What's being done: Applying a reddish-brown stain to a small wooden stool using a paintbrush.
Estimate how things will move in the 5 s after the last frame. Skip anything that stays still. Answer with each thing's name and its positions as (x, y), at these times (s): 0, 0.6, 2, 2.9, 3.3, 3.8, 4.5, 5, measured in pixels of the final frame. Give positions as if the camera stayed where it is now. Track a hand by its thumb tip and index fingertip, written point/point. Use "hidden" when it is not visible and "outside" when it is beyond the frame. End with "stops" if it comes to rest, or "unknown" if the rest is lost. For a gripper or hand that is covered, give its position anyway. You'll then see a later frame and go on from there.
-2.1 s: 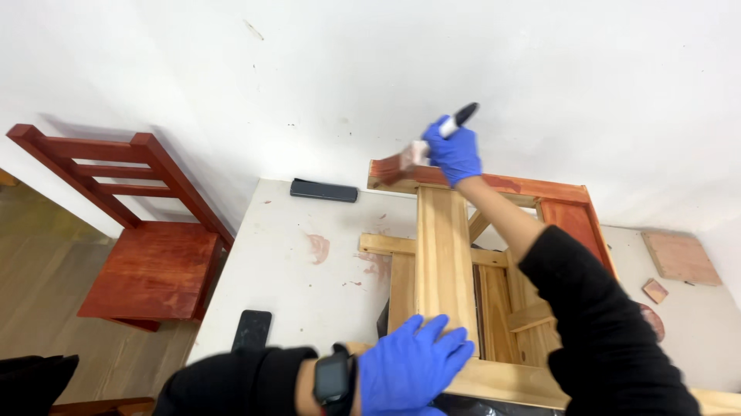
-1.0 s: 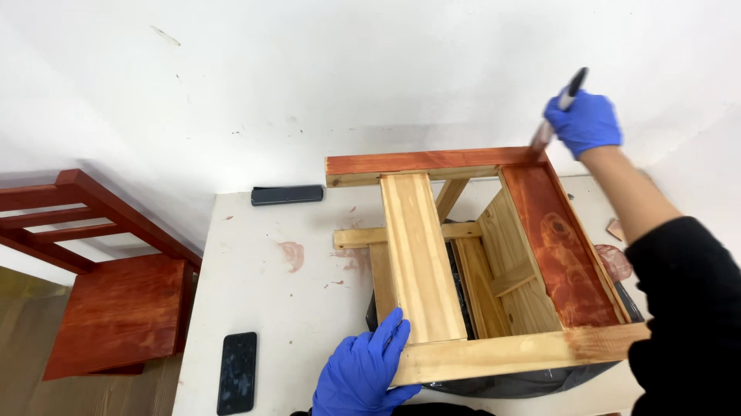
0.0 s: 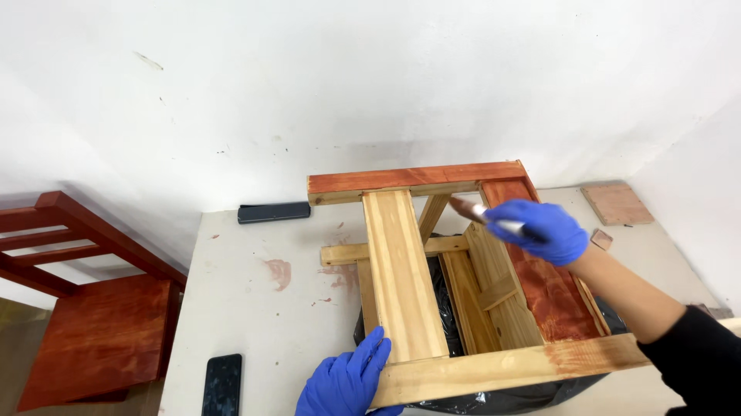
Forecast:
paintbrush with white and black handle: (496, 221) (468, 215) (455, 206) (501, 207) (491, 206) (529, 171) (466, 154) (411, 182)
left hand: (390, 388)/(383, 340) (401, 406)/(385, 342) stops
right hand: (496, 219)/(488, 207) (480, 227)/(460, 217) (457, 212)/(445, 199) (504, 216)/(480, 204) (497, 211)/(476, 201) (512, 180)/(510, 173) (461, 143)/(470, 157) (399, 192)/(405, 188)

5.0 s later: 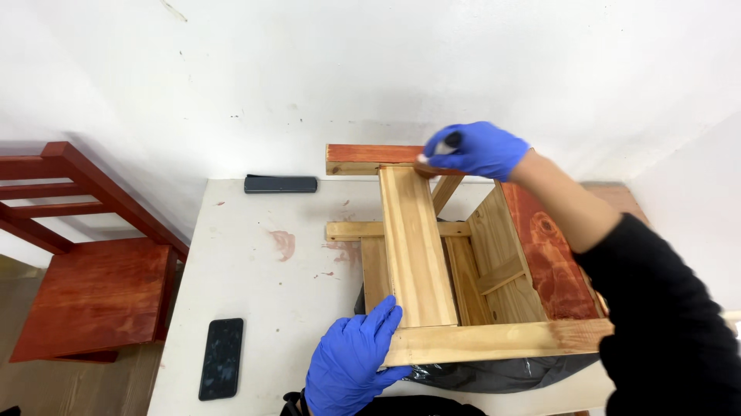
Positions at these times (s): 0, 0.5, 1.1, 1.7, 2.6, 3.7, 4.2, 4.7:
paintbrush with white and black handle: (438, 153) (451, 155) (389, 173) (428, 184) (436, 159) (439, 182) (454, 253) (446, 165)
right hand: (426, 160)/(430, 159) (442, 165)/(435, 160) (389, 183)/(382, 176) (429, 199)/(415, 189) (428, 162)/(424, 163) (434, 182)/(429, 186) (451, 259)/(432, 246) (439, 173)/(432, 167)

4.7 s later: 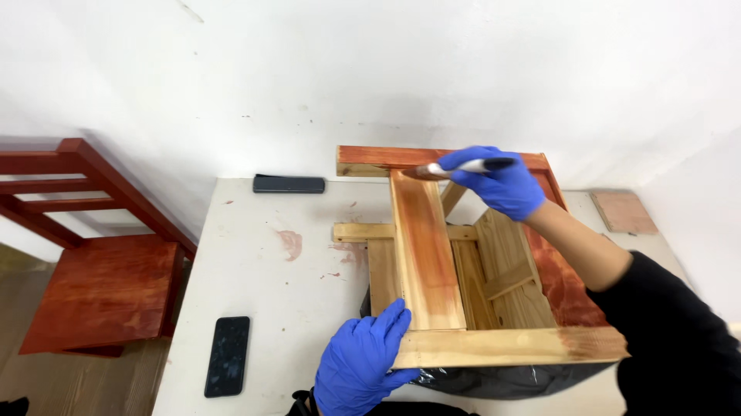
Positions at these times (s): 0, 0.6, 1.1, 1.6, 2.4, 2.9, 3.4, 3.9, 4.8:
paintbrush with white and black handle: (457, 169) (405, 158) (381, 188) (374, 172) (437, 192) (482, 301) (454, 209) (442, 154) (434, 127)
left hand: (417, 369)/(406, 314) (417, 369)/(405, 314) (417, 371)/(406, 313) (416, 368)/(405, 315) (417, 369)/(406, 314) (476, 352)/(472, 281) (469, 226)/(464, 207) (454, 169)/(451, 158) (448, 141)/(444, 129)
right hand: (450, 177)/(443, 171) (400, 167)/(393, 157) (380, 191)/(369, 178) (367, 185)/(359, 172) (436, 203)/(428, 193) (462, 313)/(458, 293) (565, 316)/(577, 271) (615, 307)/(625, 279) (606, 317)/(612, 292)

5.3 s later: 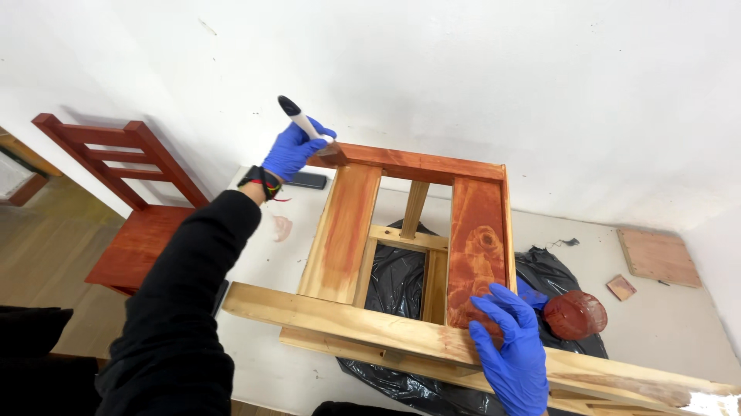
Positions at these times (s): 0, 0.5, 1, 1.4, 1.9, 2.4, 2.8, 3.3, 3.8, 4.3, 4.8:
paintbrush with white and black handle: (311, 131) (302, 204) (332, 143) (390, 163) (343, 171) (355, 162) (322, 111) (283, 116) (392, 123) (507, 130) (519, 185)
left hand: (327, 142)/(326, 133) (318, 217)/(320, 210) (344, 150)/(342, 142) (392, 167)/(394, 162) (340, 174)/(356, 162) (355, 165)/(365, 157) (334, 115)/(328, 106) (295, 120)/(294, 111) (397, 137)/(396, 127) (511, 143)/(510, 133) (514, 196)/(527, 188)
right hand: (475, 323)/(478, 299) (470, 327)/(470, 303) (472, 324)/(474, 300) (471, 325)/(475, 300) (465, 322)/(465, 298) (463, 325)/(462, 301) stops

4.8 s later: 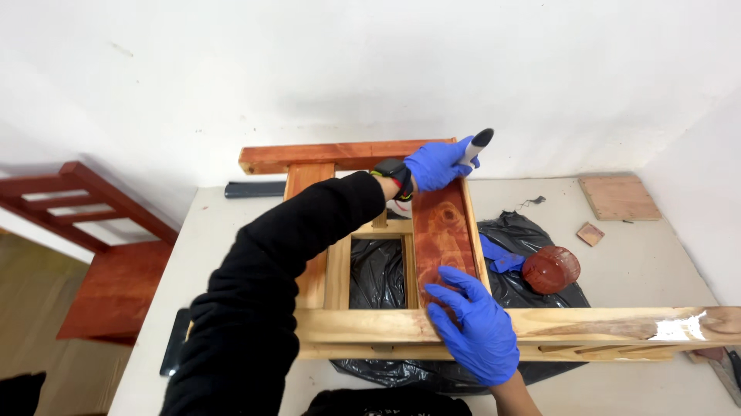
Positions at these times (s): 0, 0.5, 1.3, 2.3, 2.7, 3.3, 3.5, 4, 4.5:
paintbrush with white and black handle: (469, 155) (426, 262) (436, 261) (413, 171) (276, 158) (298, 161) (250, 180) (230, 164) (311, 102)
left hand: (466, 167)/(477, 157) (435, 278)/(444, 266) (395, 337)/(389, 286) (317, 354)/(308, 314) (293, 351)/(259, 305) (294, 348)/(260, 307) (294, 351)/(261, 307) (297, 351)/(266, 305) (283, 345)/(258, 304)
right hand: (433, 307)/(430, 286) (466, 305)/(469, 280) (414, 287)/(418, 258) (389, 182)/(399, 173) (268, 166)/(273, 159) (290, 167)/(295, 162) (252, 182)/(241, 178) (224, 176)/(215, 169) (294, 100)/(300, 106)

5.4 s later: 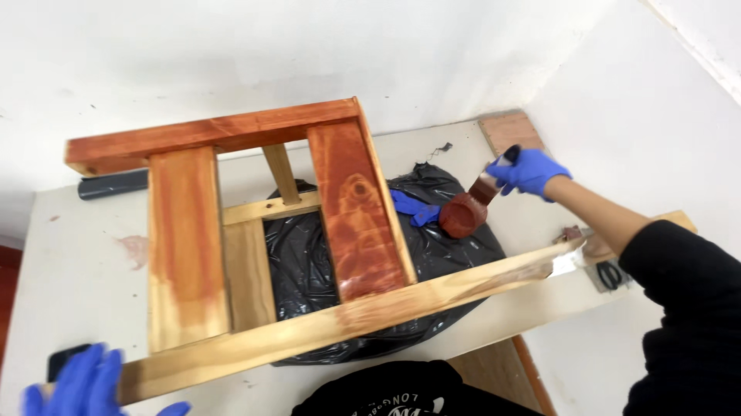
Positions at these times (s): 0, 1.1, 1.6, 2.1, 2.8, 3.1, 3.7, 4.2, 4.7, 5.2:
paintbrush with white and black handle: (493, 178) (478, 196) (486, 183) (493, 176) (490, 180) (493, 170) (501, 136) (313, 82) (166, 159) (156, 146)
right hand: (484, 171)/(496, 183) (471, 191)/(471, 195) (475, 184)/(472, 193) (482, 179)/(491, 188) (474, 177)/(492, 186) (487, 151)/(497, 177) (512, 110)/(519, 129) (317, 51)/(331, 72) (156, 164)/(165, 152) (122, 167)/(141, 151)

